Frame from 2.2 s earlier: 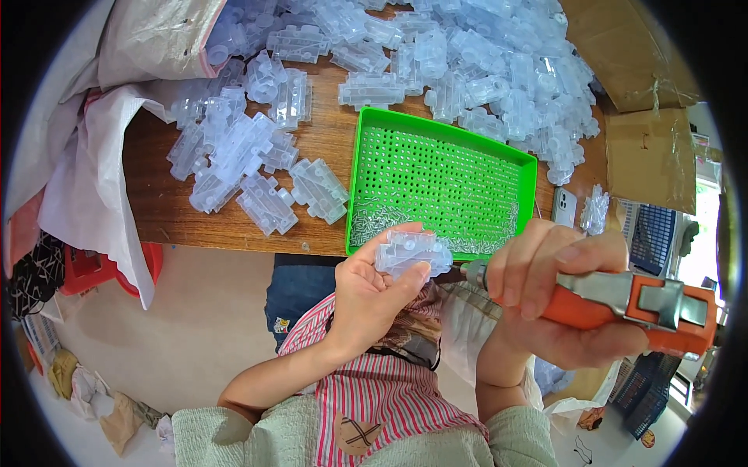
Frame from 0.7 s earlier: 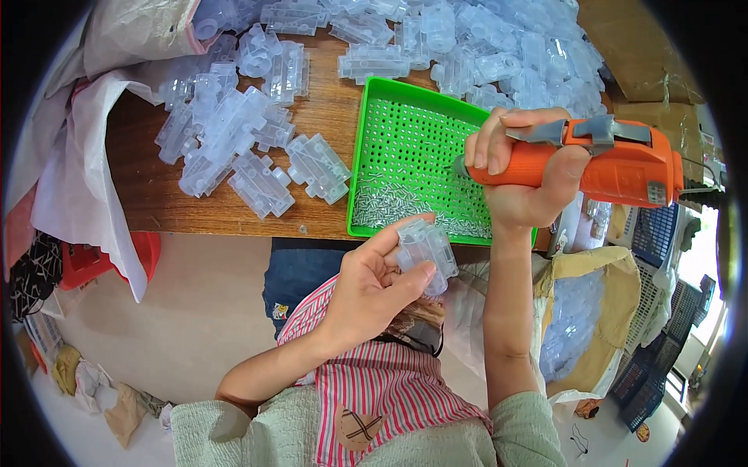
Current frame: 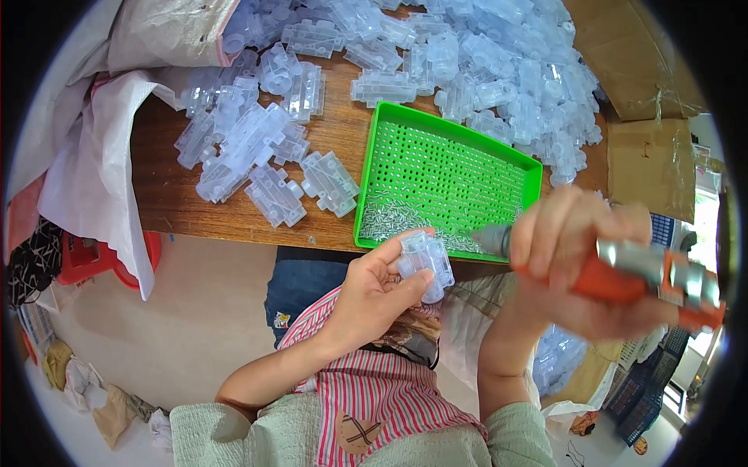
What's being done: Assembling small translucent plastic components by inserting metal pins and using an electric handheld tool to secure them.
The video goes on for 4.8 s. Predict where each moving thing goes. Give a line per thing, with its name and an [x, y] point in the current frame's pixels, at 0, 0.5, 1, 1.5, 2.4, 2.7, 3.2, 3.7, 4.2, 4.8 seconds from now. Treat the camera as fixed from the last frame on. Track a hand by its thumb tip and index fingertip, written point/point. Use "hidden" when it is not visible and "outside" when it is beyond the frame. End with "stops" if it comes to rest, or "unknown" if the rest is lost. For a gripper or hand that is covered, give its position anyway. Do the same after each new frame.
orange electric screwdriver: [608, 271] [599, 302] [592, 334] [564, 164] [603, 253] [594, 344] [578, 349] [606, 191] [512, 3] [512, 3]
translucent plastic housing: [425, 265] [426, 266] [428, 279] [415, 279] [408, 261] [412, 259] [413, 256] [408, 263] [489, 266] hidden
left hand: [426, 274]/[429, 230] [429, 276]/[431, 235] [431, 286]/[437, 247] [418, 297]/[403, 243] [399, 280]/[394, 224] [407, 278]/[398, 223] [410, 274]/[400, 222] [413, 275]/[384, 195] [436, 264]/[445, 204] [308, 199]/[306, 181]
right hand: [672, 332]/[613, 230] [615, 396]/[542, 264] [577, 428]/[502, 298] [567, 164]/[497, 129] [668, 305]/[607, 207] [580, 430]/[564, 306] [541, 435]/[498, 305] [601, 241]/[555, 140] [518, 260]/[508, 246] [561, 205]/[601, 178]

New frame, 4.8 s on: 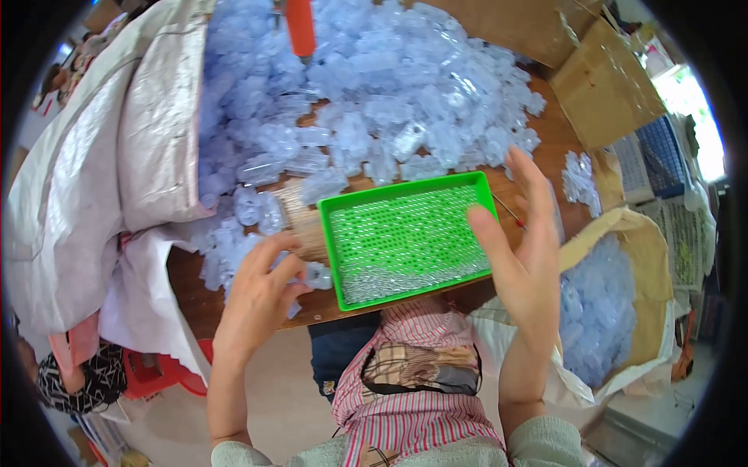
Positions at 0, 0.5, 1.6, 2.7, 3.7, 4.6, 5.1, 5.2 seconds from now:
orange electric screwdriver: [299, 23] [308, 55] [419, 210] [437, 260] [435, 215] [395, 309] [433, 265] [425, 231]
translucent plastic housing: [311, 276] [358, 326] [395, 320] [409, 337] [398, 320] stops
left hand: [302, 289]/[292, 277] [353, 332]/[345, 297] [390, 317]/[401, 304] [417, 350]/[404, 310] [390, 316]/[406, 307] stops
right hand: [474, 212]/[515, 158] [287, 59]/[295, 49] [410, 215]/[388, 192] [519, 270]/[404, 199] [425, 224]/[402, 195] [423, 371]/[376, 285] [510, 262]/[395, 212] [459, 225]/[391, 188]

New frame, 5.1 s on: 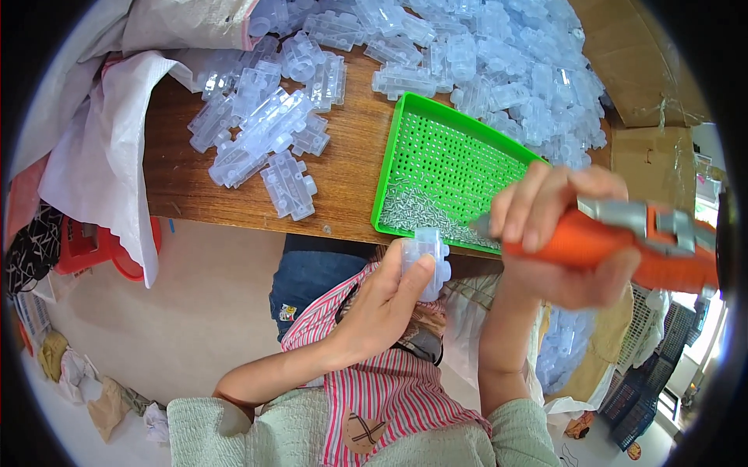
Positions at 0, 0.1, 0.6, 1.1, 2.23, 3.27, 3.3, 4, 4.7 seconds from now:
orange electric screwdriver: [608, 243] [593, 203] [564, 178] [596, 286] [569, 176] [589, 288] [588, 293] [624, 231] [577, 163]
translucent plastic housing: [425, 264] [421, 262] [422, 253] [423, 253] [416, 256] [420, 250] [421, 250] [363, 154] [351, 153]
translucent plastic housing: [275, 121] [275, 121] [275, 121] [275, 121] [275, 121] [275, 121] [275, 121] [275, 121] [366, 217]
left hand: [425, 262]/[424, 247] [425, 264]/[426, 251] [430, 259]/[419, 225] [427, 258]/[413, 246] [430, 266]/[402, 242] [434, 258]/[398, 244] [434, 257]/[398, 244] [369, 168]/[328, 138] [383, 240]/[333, 199]
right hand: [637, 271]/[580, 166] [597, 212]/[534, 130] [530, 174]/[497, 134] [624, 345]/[573, 231] [541, 175]/[497, 132] [567, 333]/[519, 221] [555, 328]/[511, 221] [655, 269]/[612, 159] [560, 161]/[510, 117]

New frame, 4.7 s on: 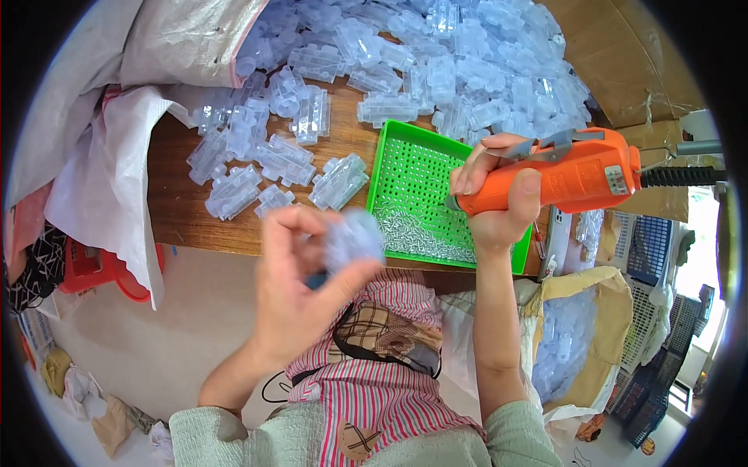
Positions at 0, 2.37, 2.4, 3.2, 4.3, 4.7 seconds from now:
orange electric screwdriver: [552, 177] [539, 186] [538, 187] [554, 208] [589, 227] [551, 187]
translucent plastic housing: [352, 243] [402, 273] [402, 274] [403, 272] [402, 282] [397, 277]
left hand: [368, 263]/[322, 227] [407, 280]/[382, 257] [409, 281]/[382, 258] [412, 274]/[371, 262] [412, 283]/[376, 262] [397, 286]/[375, 273]
right hand: [533, 179]/[486, 138] [521, 193]/[468, 143] [519, 192]/[466, 143] [572, 226]/[493, 157] [620, 272]/[532, 164] [544, 193]/[493, 150]

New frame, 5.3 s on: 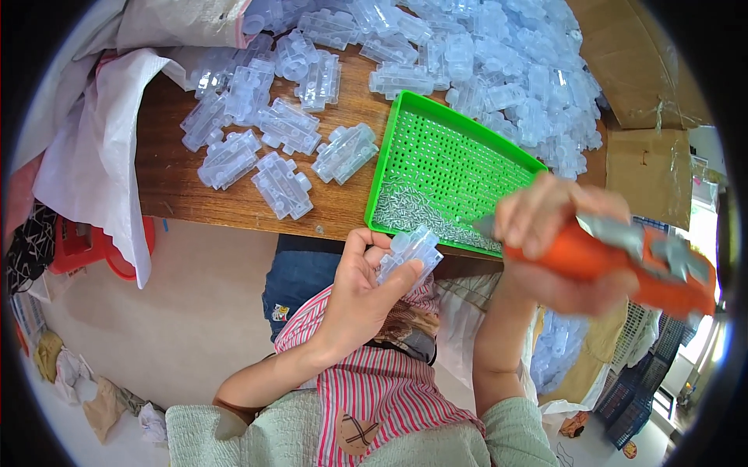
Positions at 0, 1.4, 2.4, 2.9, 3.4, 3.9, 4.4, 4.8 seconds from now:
orange electric screwdriver: [608, 257] [620, 254] [578, 173] [591, 189] [596, 306] [573, 313] [564, 180] [549, 164]
translucent plastic housing: [409, 257] [379, 236] [346, 102] stops
translucent plastic housing: [289, 126] [289, 126] [290, 131] [383, 261] [403, 259] [404, 255] [406, 252] [404, 249]
left hand: [416, 266]/[391, 246] [384, 252]/[349, 227] [260, 145]/[275, 120] [377, 269]/[359, 234] [407, 267]/[403, 253] [409, 267]/[405, 255] [411, 259]/[399, 240] [409, 255]/[395, 238]
right hand: [632, 312]/[587, 198] [654, 316]/[625, 172] [564, 162]/[521, 133] [598, 203]/[540, 142] [596, 382]/[539, 257] [517, 378]/[458, 244] [576, 190]/[492, 122] [551, 174]/[472, 120]

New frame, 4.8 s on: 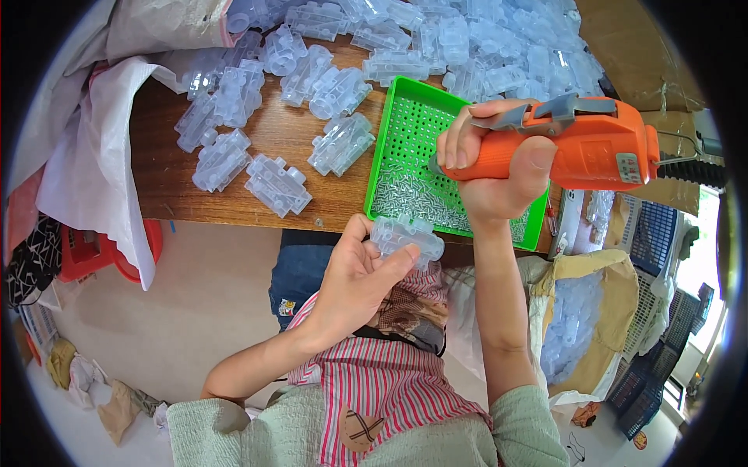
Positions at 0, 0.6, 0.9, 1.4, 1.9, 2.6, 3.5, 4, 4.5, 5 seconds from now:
orange electric screwdriver: [552, 147] [587, 305] [568, 311] [564, 155] [549, 141] [583, 306] [617, 178] [584, 146] [562, 144] [605, 230]
translucent plastic housing: [407, 241] [407, 241] [403, 243] [406, 240] [407, 239] [411, 235] [346, 98] [373, 99] stops
translucent plastic housing: [278, 186] [278, 186] [278, 186] [278, 186] [278, 186] [278, 186] [283, 195] [286, 200] [398, 264] [407, 245]
left hand: [411, 247]/[396, 229] [416, 246]/[402, 223] [414, 253]/[401, 229] [406, 250]/[391, 234] [408, 248]/[387, 233] [413, 248]/[387, 234] [310, 121]/[271, 90] [283, 201]/[260, 213] [391, 275]/[376, 237] [405, 257]/[391, 233]
right hand: [553, 158]/[468, 104] [565, 359]/[534, 252] [551, 389]/[480, 256] [585, 162]/[490, 97] [558, 147]/[473, 95] [590, 380]/[523, 239] [630, 178]/[567, 105] [598, 152]/[506, 96] [581, 155]/[483, 95] [665, 311]/[590, 165]

